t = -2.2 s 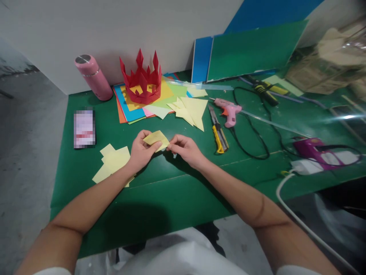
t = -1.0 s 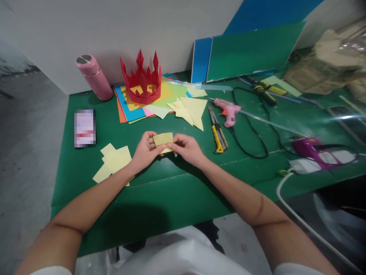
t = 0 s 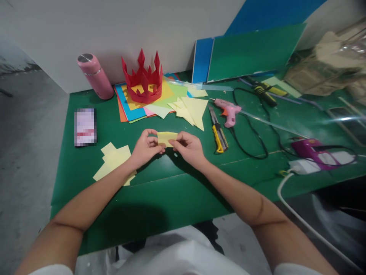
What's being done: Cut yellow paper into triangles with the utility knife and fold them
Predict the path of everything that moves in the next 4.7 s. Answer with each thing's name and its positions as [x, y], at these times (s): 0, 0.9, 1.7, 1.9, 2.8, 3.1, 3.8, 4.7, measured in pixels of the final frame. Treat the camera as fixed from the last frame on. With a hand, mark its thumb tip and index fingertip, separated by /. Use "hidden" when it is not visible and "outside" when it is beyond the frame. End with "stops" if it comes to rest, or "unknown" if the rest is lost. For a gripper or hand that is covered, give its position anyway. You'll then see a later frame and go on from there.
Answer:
folded yellow paper piece: [167, 140] [174, 140] [167, 148] [165, 147] [167, 150] [166, 149] [167, 146] [167, 145]
left hand: [166, 146]/[155, 135] [162, 138]/[157, 135] [156, 138]/[155, 139] [156, 139]/[157, 140] [160, 149]/[164, 150] [160, 159]/[163, 157] [166, 154]/[162, 156] [165, 150]/[165, 149]
right hand: [168, 140]/[176, 145] [165, 145]/[171, 139] [175, 141]/[170, 127] [174, 145]/[168, 147] [171, 155]/[169, 155] [171, 155]/[170, 155] [173, 153]/[173, 153] [170, 147]/[175, 148]

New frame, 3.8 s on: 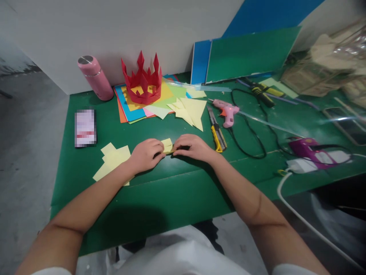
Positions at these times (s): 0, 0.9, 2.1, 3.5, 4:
left hand: [166, 154]/[162, 156] [164, 150]/[164, 149] stops

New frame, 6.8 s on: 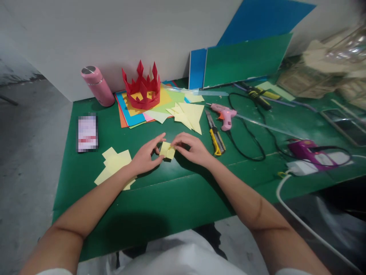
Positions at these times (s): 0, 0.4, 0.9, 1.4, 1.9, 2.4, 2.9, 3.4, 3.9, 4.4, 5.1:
left hand: [162, 156]/[167, 135] [164, 154]/[163, 151] [161, 154]/[158, 154] [160, 153]/[157, 142] [162, 149]/[157, 142] [161, 147]/[160, 144] [162, 148]/[162, 147] [164, 149]/[163, 149] [162, 149]/[158, 153] stops
right hand: [176, 146]/[172, 147] [178, 146]/[177, 149] [174, 150]/[176, 140] [174, 146]/[177, 137] [173, 150]/[169, 145] [173, 149]/[167, 147] [170, 147]/[167, 147] [168, 149]/[171, 148] [168, 150]/[170, 147] [169, 150]/[168, 146] [167, 148]/[165, 147]

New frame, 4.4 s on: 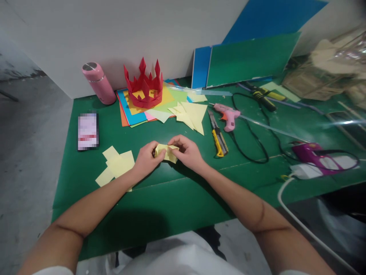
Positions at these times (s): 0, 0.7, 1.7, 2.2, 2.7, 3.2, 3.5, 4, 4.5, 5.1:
folded yellow paper piece: [167, 153] [166, 153] [166, 152] [165, 152] [166, 154] [161, 147] [159, 143] stops
left hand: [164, 150]/[158, 154] [164, 150]/[159, 154] [162, 154]/[158, 155] [164, 150]/[155, 155] [164, 152]/[156, 156] [162, 145]/[157, 149] [161, 140]/[156, 144] [162, 139]/[158, 139] [161, 140]/[162, 139] [162, 142]/[164, 140]
right hand: [170, 150]/[170, 146] [169, 148]/[166, 147] [169, 147]/[169, 149] [168, 149]/[167, 149] [171, 153]/[170, 153] [170, 148]/[171, 139] [166, 151]/[168, 144] [168, 147]/[167, 147] [169, 149]/[167, 152] [167, 149]/[169, 147]

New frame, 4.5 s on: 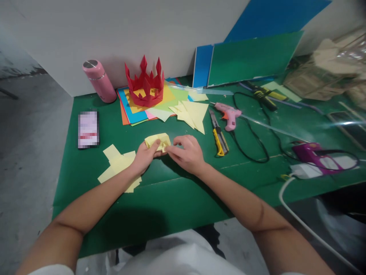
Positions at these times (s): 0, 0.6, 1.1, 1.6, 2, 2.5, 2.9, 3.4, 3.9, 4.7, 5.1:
left hand: [162, 138]/[163, 137] [162, 140]/[164, 139] [162, 142]/[165, 139] [162, 143]/[165, 140] [165, 144]/[166, 141] [166, 145]/[166, 142] [166, 145]/[167, 141] [165, 145]/[167, 140] [164, 146]/[168, 142] [164, 141]/[162, 140] [167, 147]/[163, 143]
right hand: [169, 148]/[167, 151] [168, 147]/[169, 145] [169, 150]/[166, 152] [169, 149]/[166, 152] [169, 149]/[167, 151] [168, 150]/[167, 150] [168, 149]/[169, 150] [168, 148]/[169, 149] [169, 150]/[170, 154] [175, 145]/[173, 140] [169, 148]/[172, 150]

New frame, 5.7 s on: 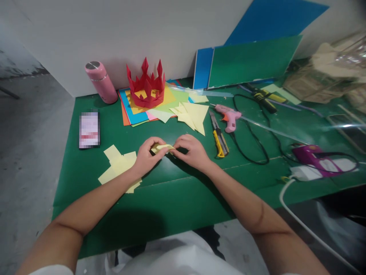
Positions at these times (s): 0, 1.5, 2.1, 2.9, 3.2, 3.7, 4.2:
left hand: [166, 148]/[163, 147] [165, 142]/[160, 145] [162, 141]/[157, 140] [168, 147]/[160, 141] [167, 144]/[159, 149] [168, 150]/[158, 140] [168, 152]/[161, 141]
right hand: [170, 149]/[174, 152] [176, 142]/[175, 145] [174, 143]/[174, 145] [170, 148]/[173, 151] stops

